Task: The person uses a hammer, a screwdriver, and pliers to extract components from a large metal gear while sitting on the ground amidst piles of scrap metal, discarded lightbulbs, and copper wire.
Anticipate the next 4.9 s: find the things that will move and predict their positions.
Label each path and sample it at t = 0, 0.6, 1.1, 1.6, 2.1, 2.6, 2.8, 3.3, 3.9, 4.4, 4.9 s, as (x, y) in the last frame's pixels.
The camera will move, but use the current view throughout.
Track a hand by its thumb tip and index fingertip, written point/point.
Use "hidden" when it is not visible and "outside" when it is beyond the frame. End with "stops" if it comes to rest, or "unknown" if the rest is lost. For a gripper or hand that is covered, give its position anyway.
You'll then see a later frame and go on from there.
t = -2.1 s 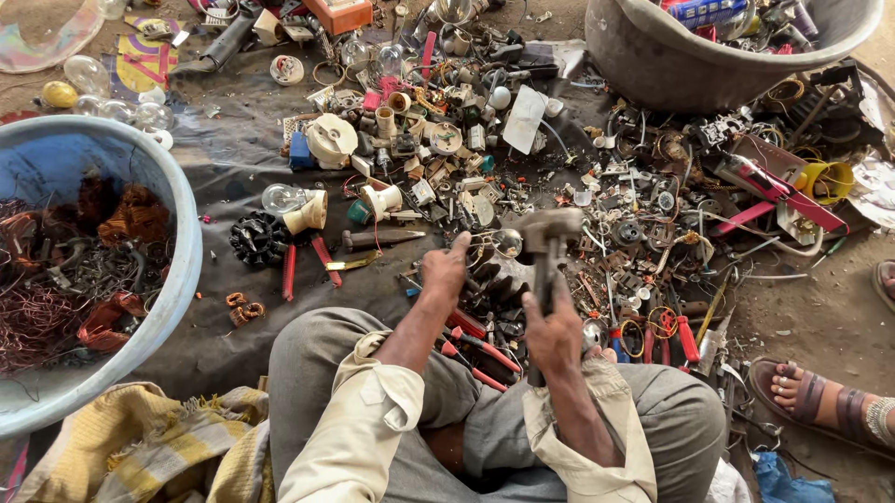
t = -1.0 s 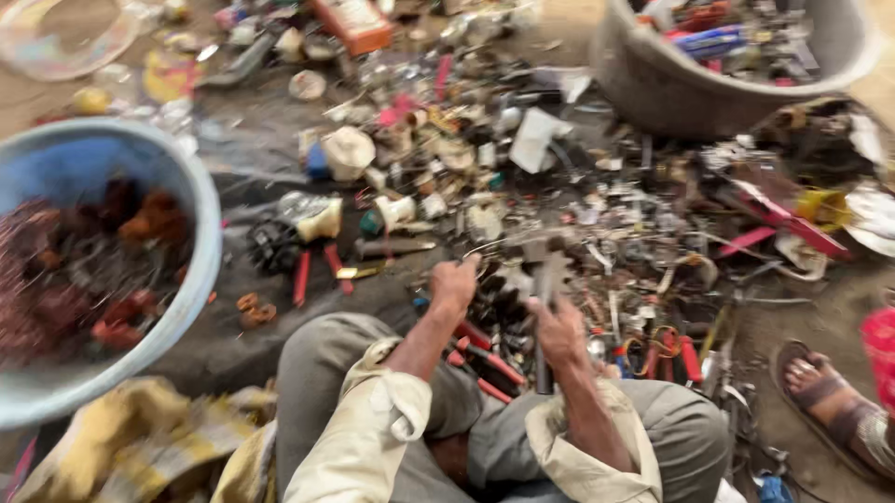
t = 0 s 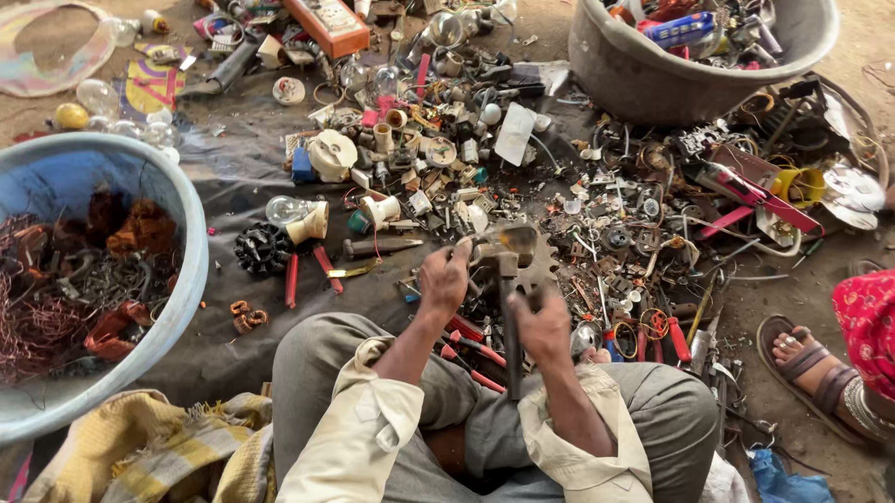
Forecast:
metal hammer with dark handle: (509, 291) (514, 299) (514, 299) (514, 299) (514, 299) (514, 299) (496, 299) (497, 306) (486, 296) (489, 287) (489, 287)
red-handled screwdriver: (461, 326) (461, 326) (461, 326) (461, 326) (461, 326) (461, 326) (461, 326) (461, 326) (461, 326) (421, 308) (415, 328)
small electrical part with wires: (484, 246) (505, 272) (508, 291) (511, 296) (764, 168) hidden hidden hidden hidden hidden hidden
small dark switch block: hidden hidden hidden hidden hidden hidden hidden (387, 163) (382, 162) (368, 246) (374, 254)
left hand: (464, 239)/(467, 264) (485, 280)/(478, 293) (499, 313)/(487, 335) (483, 302)/(477, 318) (456, 277)/(454, 269) (415, 256)/(416, 264) (356, 202)/(350, 204) (381, 175)/(373, 158) (381, 175)/(366, 143) (344, 230)/(358, 214) (364, 227)/(394, 216)
right hand: (513, 297)/(539, 274) (524, 276)/(529, 268) (518, 293)/(521, 285) (520, 298)/(524, 290) (738, 191)/(749, 182) (488, 317)/(495, 305) (484, 314)/(497, 293) (478, 318)/(496, 295) (470, 312)/(487, 288) (429, 348)/(436, 314) (429, 335)/(434, 325)

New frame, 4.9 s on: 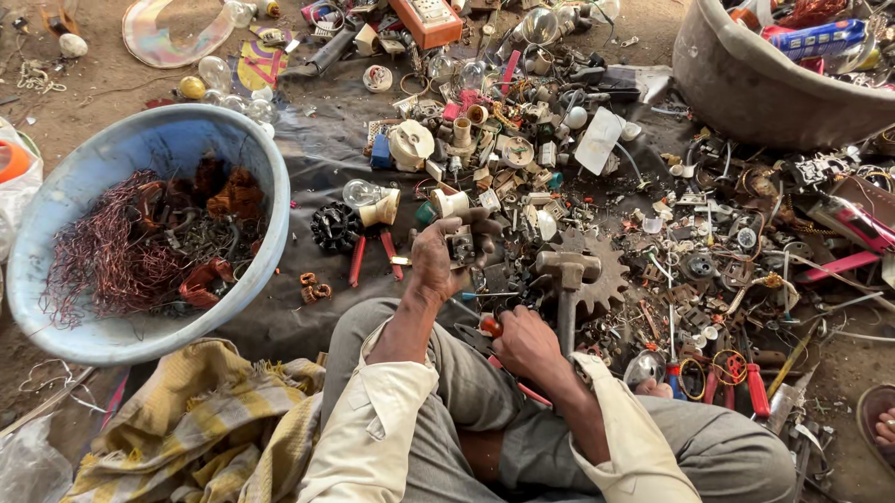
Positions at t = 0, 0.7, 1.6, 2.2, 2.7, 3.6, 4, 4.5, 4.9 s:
red-handled screwdriver: (488, 324) (565, 277) (543, 279) (531, 291) (527, 289) (535, 290) stops
small dark switch block: (460, 247) (482, 238) (472, 246) (471, 246) (476, 246) (485, 248) stops
left hand: (454, 219)/(484, 212) (480, 217)/(501, 217) (482, 218)/(481, 232) (470, 202)/(492, 221) (480, 206)/(498, 231) (483, 210)/(503, 241) stops
right hand: (502, 334)/(507, 324) (561, 300)/(571, 278) (542, 306)/(550, 278) (534, 316)/(536, 294) (536, 307)/(524, 298) (535, 320)/(557, 291) (533, 322)/(555, 291) (532, 319)/(552, 285) (536, 314)/(550, 295)

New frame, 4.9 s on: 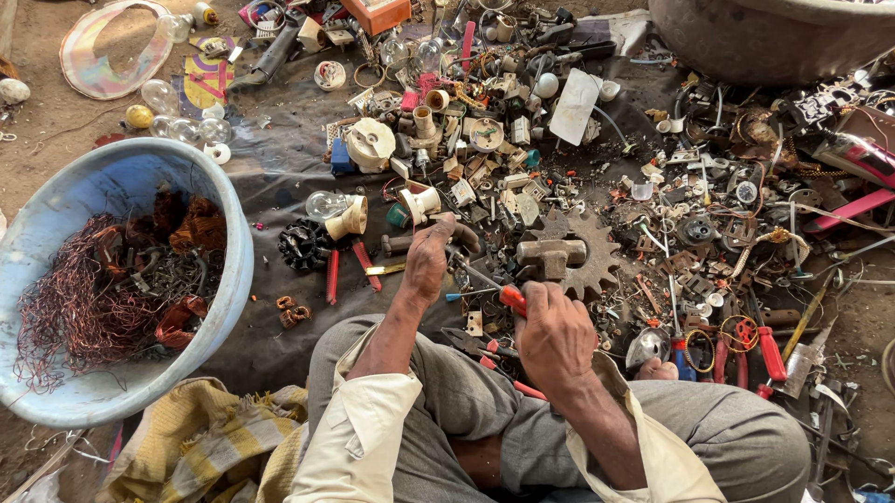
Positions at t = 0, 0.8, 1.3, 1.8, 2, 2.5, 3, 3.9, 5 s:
red-handled screwdriver: (506, 293) (482, 330) (528, 293) (497, 320) (474, 326) (459, 341) stops
small dark switch block: (453, 251) (456, 254) (459, 249) (452, 252) (452, 249) (451, 249) (458, 243) (504, 280) (501, 283)
left hand: (443, 214)/(474, 243) (452, 240)/(462, 219) (457, 240)/(467, 220) (454, 229)/(459, 226) (452, 229)/(458, 223) (451, 224)/(453, 221) (466, 223)/(469, 220) (506, 286)/(508, 250) (501, 303)/(496, 270)
right hand: (518, 310)/(529, 288) (493, 334)/(499, 328) (536, 313)/(545, 304) (503, 330)/(511, 328) (485, 343)/(485, 325) (508, 338)/(494, 319) (559, 320)/(562, 314) (528, 268)/(508, 254) (508, 270)/(494, 266)

